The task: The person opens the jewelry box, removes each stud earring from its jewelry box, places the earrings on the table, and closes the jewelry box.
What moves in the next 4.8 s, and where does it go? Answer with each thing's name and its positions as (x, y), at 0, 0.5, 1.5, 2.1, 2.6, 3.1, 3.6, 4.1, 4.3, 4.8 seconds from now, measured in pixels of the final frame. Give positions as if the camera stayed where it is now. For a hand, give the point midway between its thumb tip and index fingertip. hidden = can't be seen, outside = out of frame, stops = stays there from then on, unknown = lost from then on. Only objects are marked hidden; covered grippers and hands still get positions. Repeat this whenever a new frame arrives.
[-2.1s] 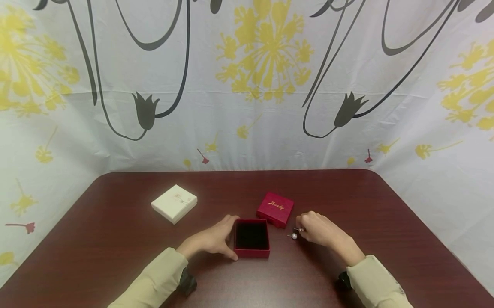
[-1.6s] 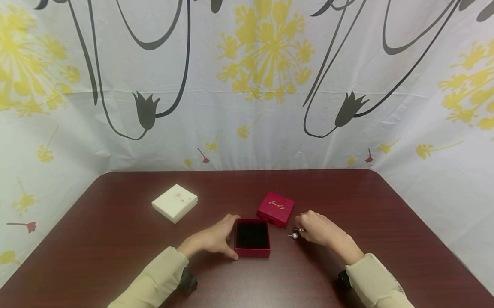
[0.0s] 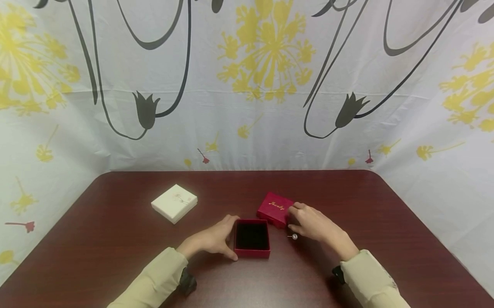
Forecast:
red jewelry box lid with gold lettering: (276, 209) (276, 209) (274, 208) (273, 207) (274, 206) (274, 204) (275, 202) (273, 203) (271, 206) (265, 210)
right hand: (294, 221) (285, 218) (281, 213) (280, 211) (281, 211) (281, 209) (282, 205) (280, 206) (277, 208) (272, 213)

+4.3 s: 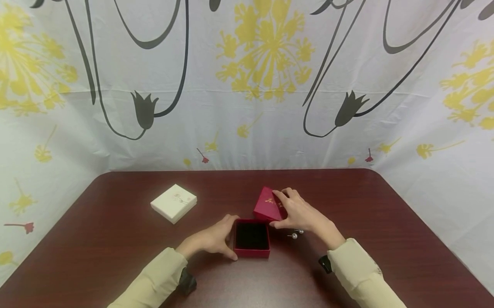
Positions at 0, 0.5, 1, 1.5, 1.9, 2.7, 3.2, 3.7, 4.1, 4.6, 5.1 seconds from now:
red jewelry box lid with gold lettering: (270, 205) (265, 210) (258, 215) (254, 223) (252, 227) (251, 231) (251, 233) stops
right hand: (277, 208) (271, 212) (264, 218) (260, 225) (258, 229) (257, 234) (256, 236) (256, 238) stops

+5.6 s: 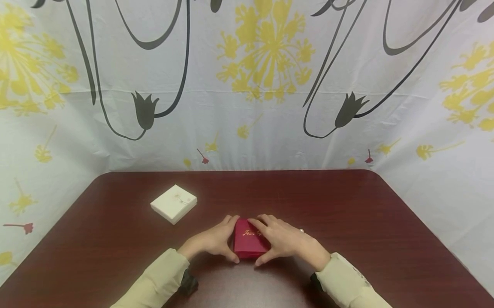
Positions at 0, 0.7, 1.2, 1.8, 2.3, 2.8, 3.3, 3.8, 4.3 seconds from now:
red jewelry box lid with gold lettering: (252, 237) (252, 236) (250, 225) (249, 202) (248, 189) stops
red jewelry box base with black lining: (250, 257) (251, 256) (250, 243) (250, 218) (252, 203) (254, 198) stops
left hand: (244, 238) (246, 238) (246, 228) (245, 207) (245, 196) (248, 194) (249, 194) (248, 193) (246, 190)
right hand: (256, 241) (262, 240) (260, 227) (261, 204) (263, 192) (267, 189) stops

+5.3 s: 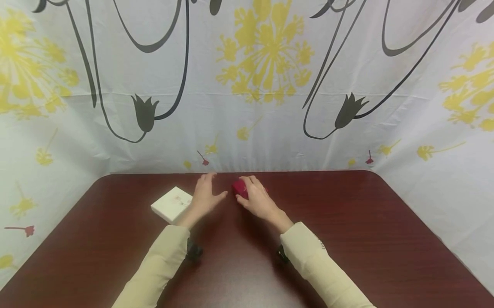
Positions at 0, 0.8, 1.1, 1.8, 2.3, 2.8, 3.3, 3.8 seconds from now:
white jewelry box lid: (173, 204) (173, 204) (173, 204) (176, 205) (177, 205) (179, 205) (188, 208) (198, 212)
left hand: (225, 183) (195, 193) (183, 196) (173, 212) (174, 215) (177, 215) (185, 218) (192, 220)
right hand: (243, 188) (213, 206) (207, 208) (193, 218) (189, 221) (192, 223) (198, 221) (209, 219)

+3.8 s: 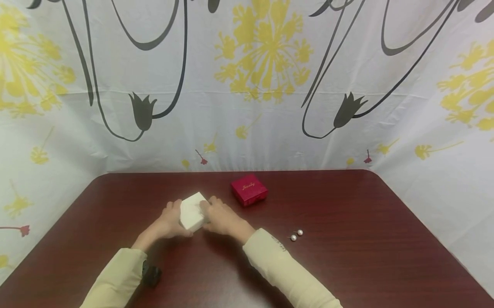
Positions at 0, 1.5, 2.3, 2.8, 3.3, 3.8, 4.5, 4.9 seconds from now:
white jewelry box lid: (196, 210) (222, 227) (234, 235) (242, 239) (245, 242) stops
left hand: (191, 219) (215, 228) (224, 236) (232, 239) (236, 243) stops
right hand: (207, 218) (229, 231) (242, 238) (250, 243) (254, 246) (254, 247) (244, 248) (244, 247)

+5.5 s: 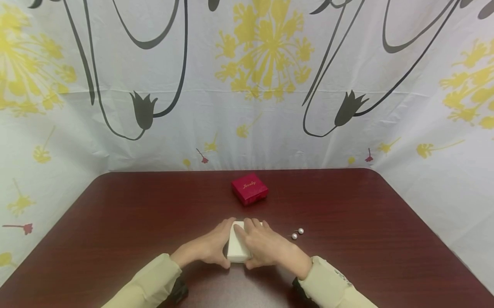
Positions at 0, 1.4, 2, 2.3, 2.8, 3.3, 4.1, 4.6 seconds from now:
white jewelry box lid: (245, 241) (246, 240) (246, 240) (246, 240) (246, 240) (247, 239) (249, 233) (254, 226)
white jewelry box base with black lining: hidden (238, 261) (236, 260) (236, 261) (243, 261) (244, 260) (246, 258) (247, 250)
right hand: (245, 245) (240, 243) (241, 244) (241, 244) (254, 243) (254, 243) (257, 236) (263, 228)

